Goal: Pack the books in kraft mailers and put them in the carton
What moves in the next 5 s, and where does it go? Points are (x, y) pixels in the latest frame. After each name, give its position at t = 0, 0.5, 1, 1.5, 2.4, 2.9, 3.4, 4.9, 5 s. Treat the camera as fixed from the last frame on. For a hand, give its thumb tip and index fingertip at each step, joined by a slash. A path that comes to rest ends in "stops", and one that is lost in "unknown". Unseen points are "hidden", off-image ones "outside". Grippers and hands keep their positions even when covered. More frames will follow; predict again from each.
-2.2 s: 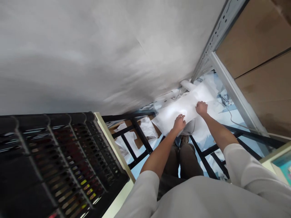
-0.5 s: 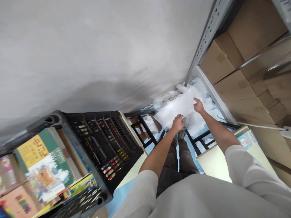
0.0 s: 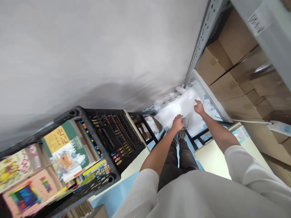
white foam wrapping sheet: (180, 108) (205, 125) (231, 164) (228, 172) (225, 164) (218, 161) (218, 161) (225, 167) (227, 169)
small teal book: (239, 136) (239, 136) (239, 136) (239, 136) (239, 136) (236, 137) (235, 136) (227, 166) (229, 168)
left hand: (182, 121)/(184, 116) (199, 132)/(203, 126) (215, 160)/(220, 154) (212, 168)/(215, 162) (219, 153)/(223, 148) (224, 139)/(229, 132) (227, 137)/(227, 131) (216, 163)/(219, 155) (219, 165)/(223, 159)
right hand: (194, 106)/(194, 100) (213, 130)/(215, 121) (233, 172)/(235, 163) (231, 185)/(234, 176) (229, 172)/(229, 165) (232, 146)/(233, 141) (230, 144)/(231, 140) (226, 174)/(226, 170) (228, 176)/(229, 173)

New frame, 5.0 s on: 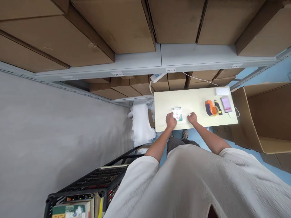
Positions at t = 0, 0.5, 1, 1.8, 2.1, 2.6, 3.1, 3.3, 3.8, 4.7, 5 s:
white foam wrapping sheet: (180, 115) (181, 113) (177, 112) (182, 112) (185, 112) (178, 114) (178, 114) (179, 113) (178, 111) (180, 113) (180, 113)
small teal book: (177, 114) (177, 113) (176, 114) (182, 114) (185, 112) (178, 114) (178, 114) (179, 113) (178, 111) (180, 113) (180, 113)
left hand: (174, 119)/(174, 113) (176, 122)/(180, 116) (172, 120)/(175, 113) (180, 122)/(183, 116) (186, 115)/(185, 112) (177, 116)/(176, 115) (175, 119)/(174, 113) (176, 119)/(177, 113) (184, 115)/(188, 112) (197, 117)/(198, 113) (198, 116)/(199, 112)
right hand: (188, 116)/(189, 114) (186, 116)/(188, 112) (177, 119)/(177, 112) (186, 117)/(187, 114) (189, 114)/(189, 114) (180, 118)/(178, 116) (180, 119)/(179, 116) (182, 117)/(181, 114) (207, 115)/(206, 113) (217, 113)/(216, 111) (218, 112)/(219, 110)

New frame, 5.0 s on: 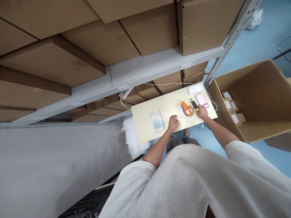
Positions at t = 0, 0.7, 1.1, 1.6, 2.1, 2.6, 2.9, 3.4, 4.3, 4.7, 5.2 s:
black and yellow utility knife: (195, 105) (164, 117) (149, 126) (142, 130) (146, 121) (152, 133) (155, 139) (148, 127) (168, 74) (163, 59) (166, 58)
left hand: (176, 120)/(177, 116) (163, 112)/(165, 115) (150, 122)/(152, 125) (148, 126)/(148, 129) (144, 128)/(146, 124) (145, 130)/(146, 124) (145, 132)/(146, 126) (145, 132)/(146, 127) (145, 131)/(146, 128) (146, 132)/(146, 127) (147, 132)/(145, 126)
right hand: (197, 111)/(197, 108) (166, 122)/(165, 119) (149, 128)/(154, 128) (143, 128)/(149, 129) (148, 121)/(151, 122) (154, 134)/(157, 135) (158, 140)/(161, 142) (151, 126)/(156, 129) (170, 78)/(171, 73) (168, 63)/(167, 57) (159, 89)/(155, 86)

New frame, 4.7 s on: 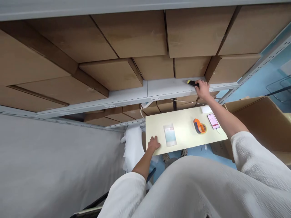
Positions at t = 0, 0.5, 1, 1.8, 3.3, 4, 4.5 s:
white foam wrapping sheet: (170, 135) (170, 135) (171, 135) (171, 135) (154, 127) (151, 126) (156, 126)
small teal book: (170, 135) (170, 135) (171, 135) (171, 135) (154, 127) (152, 126) (156, 126)
left hand: (158, 144)/(157, 138) (158, 144)/(157, 137) (155, 147)/(155, 138) (162, 141)/(162, 135) (154, 131)/(152, 125) (151, 134)/(152, 128) (153, 145)/(153, 138)
right hand: (195, 87)/(195, 83) (184, 105)/(181, 102) (172, 136)/(176, 132) (172, 136)/(177, 132) (158, 131)/(157, 126) (161, 131)/(161, 128) (166, 137)/(164, 135)

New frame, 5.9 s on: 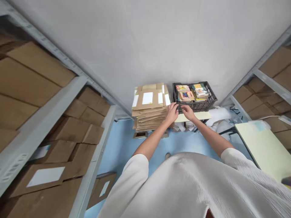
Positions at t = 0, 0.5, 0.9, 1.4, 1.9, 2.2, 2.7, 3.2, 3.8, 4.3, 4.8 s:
kraft mailer box with white labels: (149, 97) (146, 98) (144, 99) (143, 97) (153, 94) (181, 93) (245, 115) (285, 142) (289, 137) (277, 137) (271, 139)
left hand: (177, 110)/(180, 105) (150, 112)/(152, 104) (149, 111)/(150, 104) (145, 109)/(151, 101) (154, 105)/(161, 99) (179, 103)/(185, 100) (233, 122)/(241, 121) (264, 142)/(272, 146) (270, 135)/(277, 141) (260, 131)/(262, 134) (256, 136)/(255, 136)
right hand: (182, 110)/(180, 107) (160, 110)/(158, 102) (158, 107)/(155, 104) (158, 108)/(157, 102) (165, 105)/(162, 98) (189, 107)/(186, 99) (241, 130)/(241, 121) (274, 154)/(272, 147) (274, 145)/(274, 143) (273, 147)/(272, 147) (274, 151)/(275, 151)

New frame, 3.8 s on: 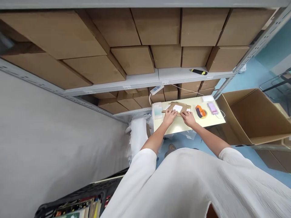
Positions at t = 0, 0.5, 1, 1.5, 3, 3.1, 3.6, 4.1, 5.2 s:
left hand: (173, 116)/(179, 112) (168, 117)/(171, 114) (172, 119)/(172, 118) (176, 120)/(172, 119) (168, 108)/(167, 105) (169, 109)/(168, 105) (167, 105)/(167, 105) (169, 106)/(168, 104) (171, 105)/(168, 103)
right hand: (183, 117)/(180, 113) (182, 112)/(181, 110) (184, 107)/(183, 105) (182, 107)/(182, 104) (189, 102)/(187, 101) (189, 101)/(187, 101) (187, 103)/(187, 99) unknown

